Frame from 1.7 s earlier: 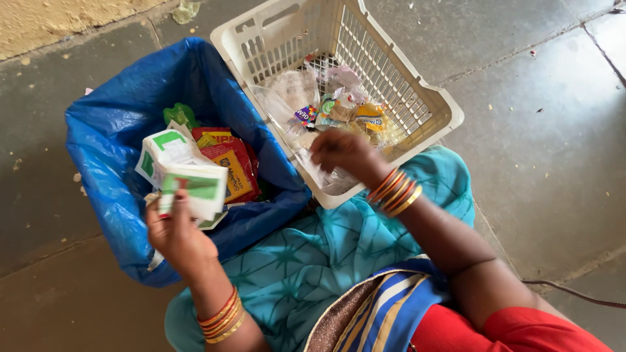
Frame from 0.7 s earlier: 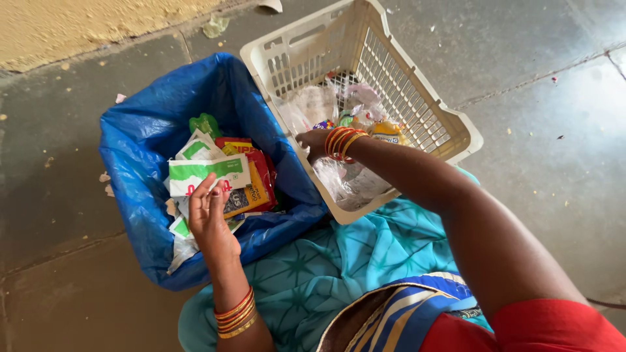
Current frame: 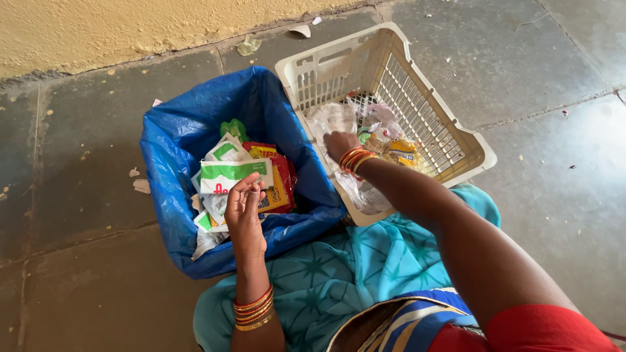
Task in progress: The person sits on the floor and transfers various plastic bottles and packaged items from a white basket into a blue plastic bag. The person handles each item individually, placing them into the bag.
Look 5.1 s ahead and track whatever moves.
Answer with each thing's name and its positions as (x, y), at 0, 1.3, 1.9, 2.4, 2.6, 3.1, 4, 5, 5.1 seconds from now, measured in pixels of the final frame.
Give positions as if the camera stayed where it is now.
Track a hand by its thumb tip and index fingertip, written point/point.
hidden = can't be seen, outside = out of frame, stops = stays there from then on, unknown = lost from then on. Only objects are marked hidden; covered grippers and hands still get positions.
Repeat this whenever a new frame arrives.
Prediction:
clear bag with white strip: (337, 161) (367, 210) (337, 207) (246, 168) (203, 154) (238, 202) stops
thin crumpled clear plastic bag: hidden hidden hidden hidden hidden (328, 173) (381, 165) (333, 176) (334, 176)
left hand: (253, 186)/(256, 177) (322, 232)/(325, 221) (307, 227)/(306, 213) (247, 199)/(245, 190) (203, 189)/(204, 183) (228, 171)/(210, 159) (336, 206)/(339, 187) (351, 207)/(342, 191) (351, 208)/(343, 191)
right hand: (328, 143)/(330, 142) (418, 179)/(413, 175) (396, 182)/(381, 150) (362, 141)/(357, 136) (343, 148)/(342, 142) (324, 167)/(325, 170) (426, 132)/(425, 125) (364, 201)/(354, 191) (364, 200)/(355, 195)

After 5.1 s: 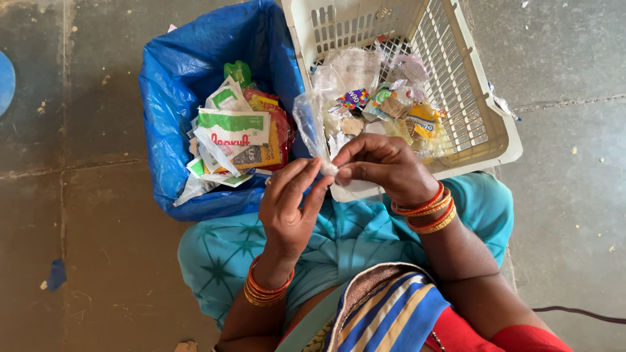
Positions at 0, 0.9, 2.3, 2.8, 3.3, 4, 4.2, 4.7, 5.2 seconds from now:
thin crumpled clear plastic bag: (315, 137) (306, 155) (327, 165) (301, 157) (315, 153) (318, 156) (301, 157) (304, 161) (315, 157)
left hand: (327, 177)/(316, 159) (320, 178)/(314, 175) (315, 174)/(312, 153) (309, 171)/(304, 172) (303, 164)/(298, 163) (297, 163)/(293, 155) (281, 163)/(275, 151) (253, 154)/(285, 152) (322, 165)/(311, 155)
right hand: (347, 170)/(339, 162) (339, 153)/(333, 146) (338, 170)/(335, 164) (320, 166)/(318, 156) (337, 146)/(332, 132) (347, 133)/(339, 128) (331, 158)/(321, 147) (351, 123)/(345, 119) (332, 156)/(326, 112)

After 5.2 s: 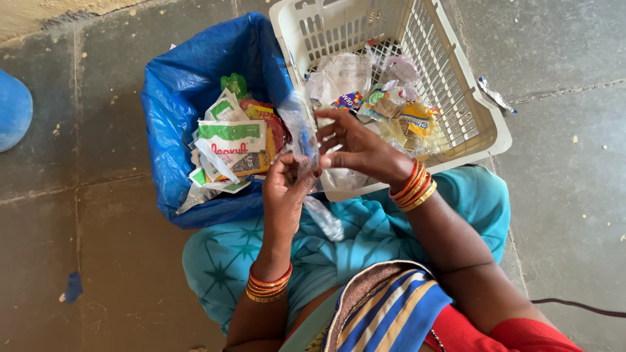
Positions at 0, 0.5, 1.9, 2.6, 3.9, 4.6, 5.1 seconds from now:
thin crumpled clear plastic bag: (307, 161) (297, 152) (254, 139) (225, 112) stops
flat clear plastic wrapper: hidden hidden hidden (363, 121) (320, 140) (246, 106) (241, 116)
left hand: (316, 169)/(306, 160) (284, 164)/(278, 162) (214, 142)/(207, 139) (231, 139)/(205, 120) (289, 150)/(275, 117) (232, 139)/(221, 127) (228, 131)/(189, 122)
right hand: (324, 160)/(317, 118) (333, 146)/(324, 147) (390, 98)/(383, 91) (364, 131)/(346, 109) (387, 106)/(360, 93) (358, 88)/(357, 81) (394, 154)/(393, 129)

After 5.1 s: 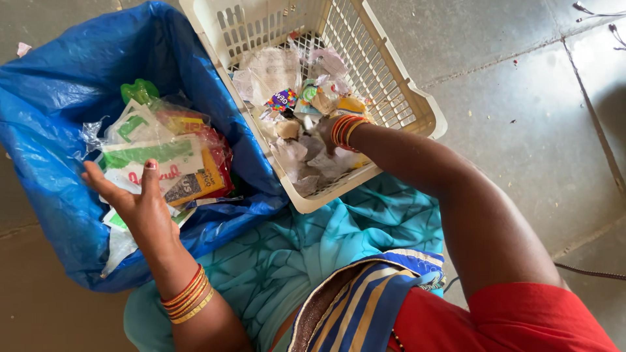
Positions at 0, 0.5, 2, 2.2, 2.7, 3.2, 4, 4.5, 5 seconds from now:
pale yellow plastic scrap: (333, 132) (316, 64) (270, 169) (285, 166) (225, 162) (103, 185) (108, 122) stops
crumpled handwritten paper: (333, 161) (319, 105) hidden hidden (319, 155) (319, 155) (296, 114) (301, 161) (287, 171)
left hand: (153, 163)/(88, 161) (183, 166)/(147, 151) (279, 180)/(272, 163) (278, 180)/(273, 174) (180, 177)/(175, 163) (104, 196)/(99, 192) (225, 176)/(213, 153) (282, 189)/(274, 174) (250, 195)/(243, 191)
right hand: (329, 157)/(323, 133) (324, 95)/(316, 73) (293, 207)/(288, 157) (303, 158)/(295, 152) (331, 118)/(323, 129) (283, 122)/(278, 121) (301, 113)/(300, 105) (329, 157)/(316, 146) (327, 172)/(322, 157)

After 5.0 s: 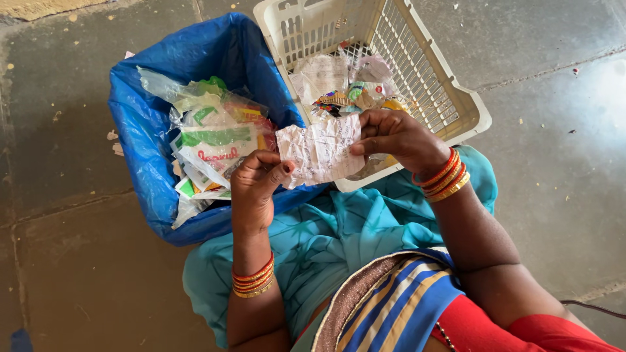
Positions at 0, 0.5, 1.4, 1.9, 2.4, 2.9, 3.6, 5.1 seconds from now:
crumpled handwritten paper: (320, 151) (203, 125) (250, 132) stops
small bubble wrap piece: (360, 137) (360, 137) (360, 137) (360, 137) (352, 108) (338, 141) (338, 154) (326, 157)
small translucent plastic scrap: hidden hidden hidden hidden (355, 115) (345, 151) (342, 170) (365, 147)
left hand: (286, 165)/(281, 162) (188, 156)/(180, 157) (224, 154)/(207, 144) (236, 158)/(224, 145) (289, 165)/(289, 152) (309, 171)/(318, 144) (323, 171)/(301, 137) (314, 167)/(303, 148)
right hand: (355, 149)/(351, 137) (373, 97)/(369, 91) (355, 146)/(348, 141) (356, 154)/(345, 145) (360, 116)/(356, 106) (349, 147)/(349, 139) (363, 140)/(353, 122) (378, 138)/(373, 140)

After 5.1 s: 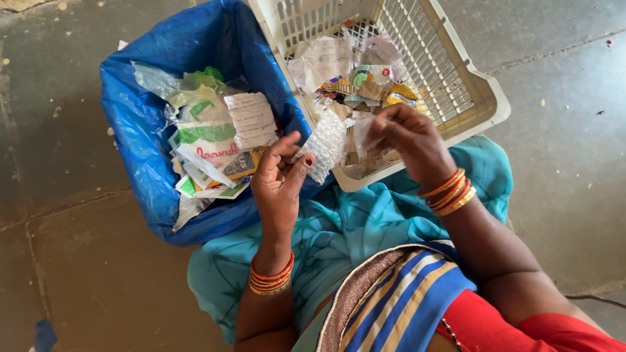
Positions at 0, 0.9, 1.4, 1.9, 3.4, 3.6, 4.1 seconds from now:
small bubble wrap piece: (324, 146) (245, 159) stops
small translucent plastic scrap: (366, 135) (315, 155) (224, 139) hidden hidden hidden hidden
crinkled translucent plastic piece: hidden hidden (323, 133) (327, 109) (305, 155) (240, 135) (232, 139)
left hand: (311, 157)/(298, 136) (307, 158)/(307, 144) (246, 150)/(211, 129) (285, 149)/(280, 132) (294, 159)/(297, 156) (238, 150)/(227, 141) (251, 149)/(220, 124)
right hand: (382, 122)/(376, 123) (323, 154)/(319, 150) (324, 137)/(309, 121) (337, 100)/(336, 99) (321, 133)/(318, 131) (332, 77)/(330, 80) (351, 134)/(341, 130)

